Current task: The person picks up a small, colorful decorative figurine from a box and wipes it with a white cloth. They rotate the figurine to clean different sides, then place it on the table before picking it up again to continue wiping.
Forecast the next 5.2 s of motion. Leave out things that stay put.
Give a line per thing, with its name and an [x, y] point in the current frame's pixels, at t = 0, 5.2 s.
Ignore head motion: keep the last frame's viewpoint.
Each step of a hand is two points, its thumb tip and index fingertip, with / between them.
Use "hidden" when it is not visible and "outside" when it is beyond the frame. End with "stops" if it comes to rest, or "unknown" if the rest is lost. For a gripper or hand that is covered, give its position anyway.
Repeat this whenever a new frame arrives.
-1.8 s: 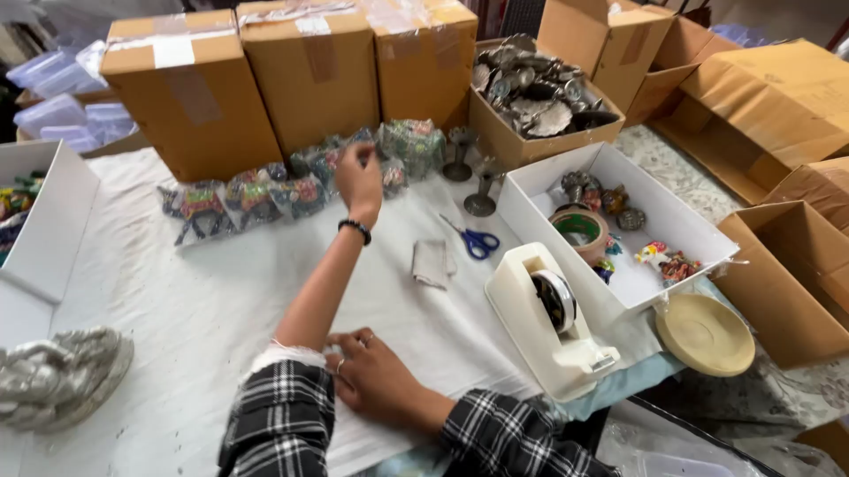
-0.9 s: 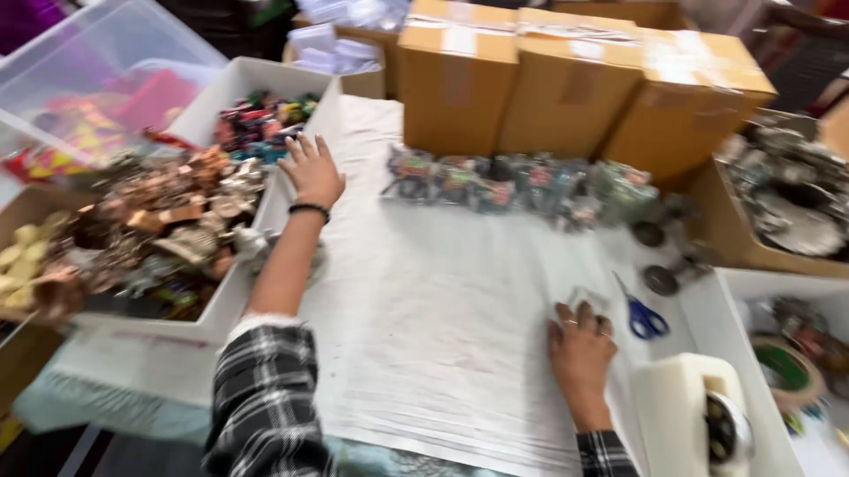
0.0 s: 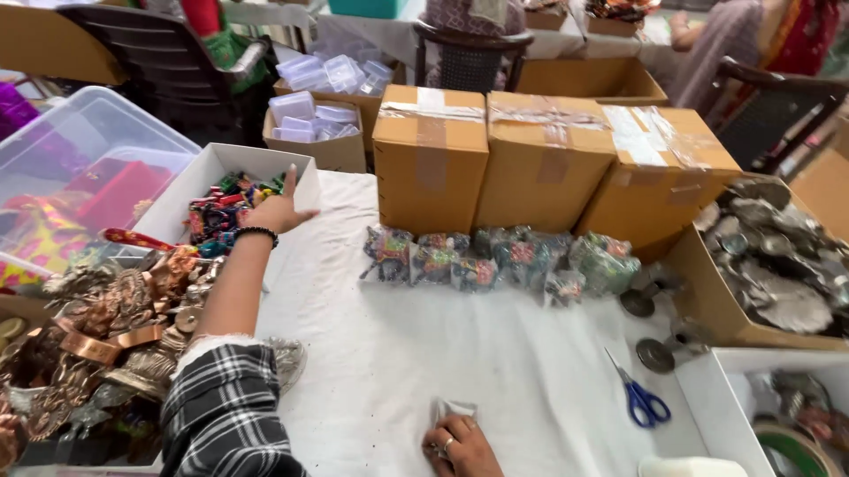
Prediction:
small white wiping cloth: [456, 413] [474, 427]
left hand: [316, 213]/[288, 167] [300, 217]/[255, 217]
right hand: [432, 451]/[431, 441] [458, 462]/[453, 452]

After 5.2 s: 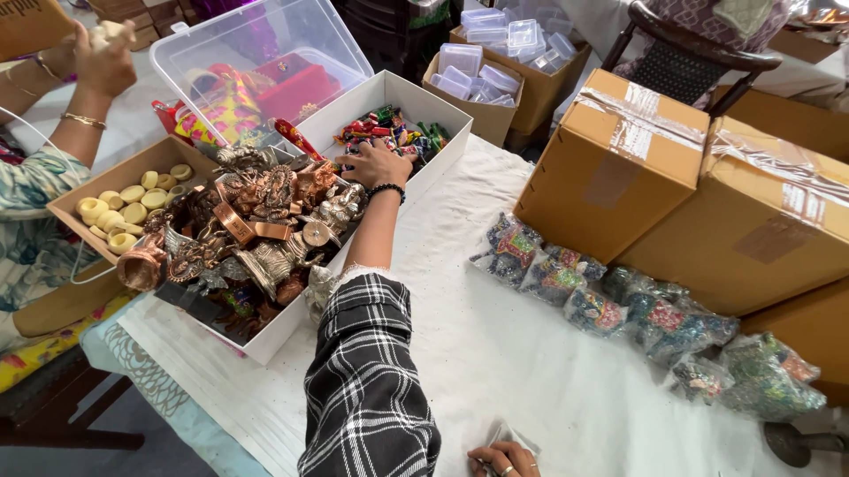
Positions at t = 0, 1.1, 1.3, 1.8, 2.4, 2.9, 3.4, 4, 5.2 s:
small colorful painted horse figurine: hidden [463, 245] [521, 382] outside outside outside outside [546, 475] outside
small white wiping cloth: [509, 440] [508, 473] [525, 468] [555, 474] outside outside outside outside outside
left hand: [418, 161]/[376, 145] [469, 268]/[468, 244] [508, 385]/[519, 368] [514, 422]/[569, 469] [533, 471]/[557, 447] outside outside outside/[556, 472] outside
right hand: [480, 462]/[478, 451] outside/[503, 464] outside/[538, 452] outside/[525, 456] outside outside outside outside outside

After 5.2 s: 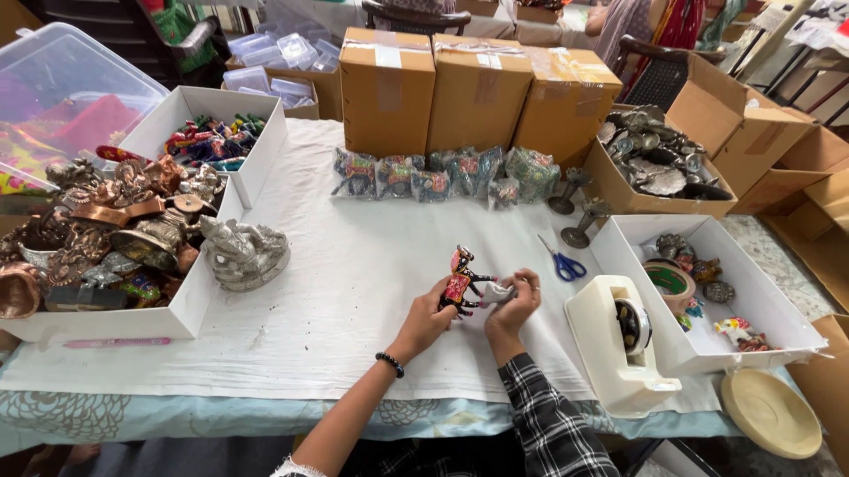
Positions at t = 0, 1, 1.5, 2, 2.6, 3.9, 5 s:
small colorful painted horse figurine: [460, 284] [469, 279] [448, 245] [454, 256] [428, 251] [452, 290] [446, 283]
small white wiping cloth: [497, 291] [515, 264] [503, 267] [503, 267] [486, 267] [478, 254] hidden
left hand: [452, 308]/[455, 274] [449, 285]/[463, 278] [451, 289]/[453, 254] [434, 266]/[435, 249] [408, 255]/[416, 251] [439, 277]/[444, 273] [437, 275]/[442, 271]
right hand: [515, 277]/[515, 273] [535, 241]/[527, 242] [455, 269]/[452, 267] [471, 265]/[461, 264] [472, 261]/[477, 250] [486, 248]/[462, 249] [463, 264]/[467, 257]

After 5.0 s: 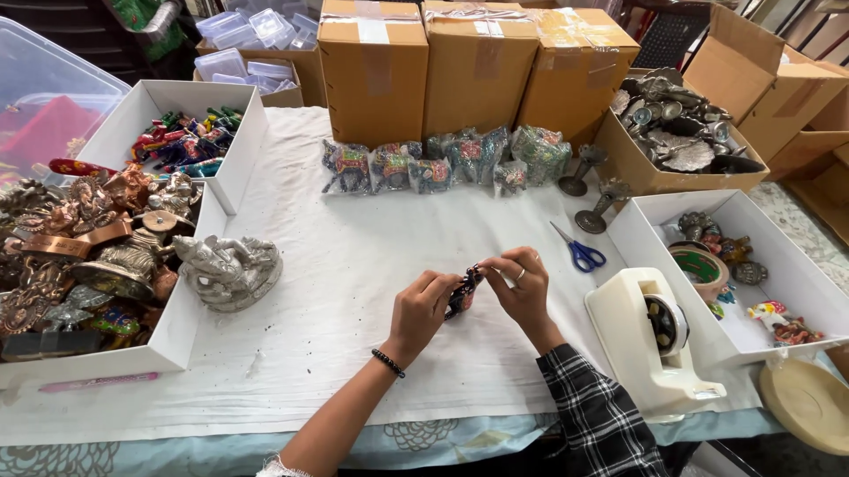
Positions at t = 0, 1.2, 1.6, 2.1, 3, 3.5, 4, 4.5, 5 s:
small colorful painted horse figurine: [462, 293] [448, 289] [443, 286] [443, 268] [449, 262] [454, 268] [460, 277] [459, 282] [461, 284]
small white wiping cloth: hidden hidden hidden hidden [475, 288] [477, 279] [478, 270] hidden hidden
left hand: [451, 285]/[457, 280] [434, 269]/[434, 263] [430, 266]/[429, 259] [426, 264]/[421, 245] [433, 266]/[435, 255] [433, 266]/[439, 260] [441, 270]/[446, 266] [445, 273]/[448, 269] [446, 278]/[450, 271]
right hand: [479, 270]/[483, 263] [490, 255]/[490, 257] [452, 294]/[455, 288] [458, 294]/[448, 269] [457, 284]/[461, 266] [471, 274]/[471, 266] [481, 266]/[481, 260] [469, 287]/[462, 276] [480, 282]/[466, 270]

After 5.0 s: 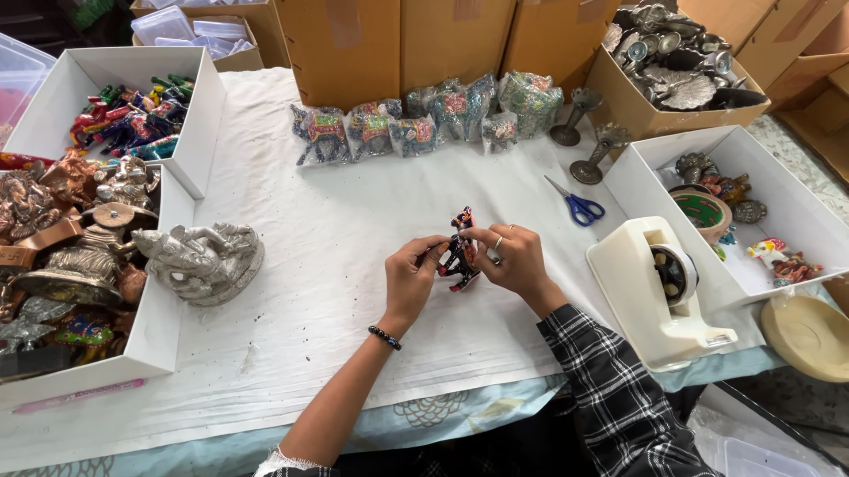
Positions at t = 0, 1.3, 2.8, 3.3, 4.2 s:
left hand: [444, 245]/[447, 237] [446, 246]/[448, 239] [442, 248]/[446, 237] [451, 252]/[447, 243] [416, 231]/[437, 242]
right hand: [480, 246]/[464, 234] [473, 247]/[460, 235] [463, 262]/[451, 240] stops

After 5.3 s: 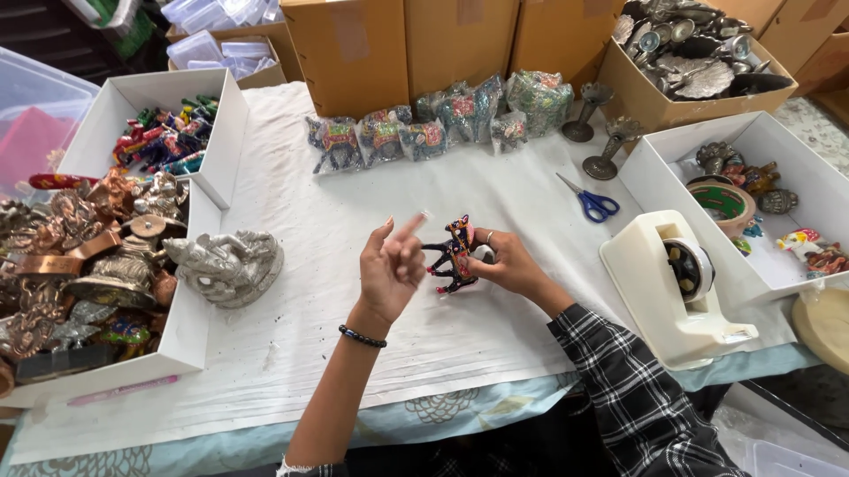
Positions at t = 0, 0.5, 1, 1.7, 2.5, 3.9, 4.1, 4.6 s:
left hand: [389, 225]/[426, 220] [398, 224]/[445, 236] [401, 229]/[444, 237] [397, 226]/[443, 234] [407, 228]/[445, 238] [432, 235]/[439, 233] [443, 248]/[444, 239] [455, 262]/[446, 240]
right hand: [464, 261]/[459, 245] [467, 262]/[461, 243] [466, 264]/[459, 241] [459, 268]/[459, 217] [461, 270]/[448, 239] [457, 277]/[459, 248] [462, 272]/[467, 234] [458, 271]/[476, 230]

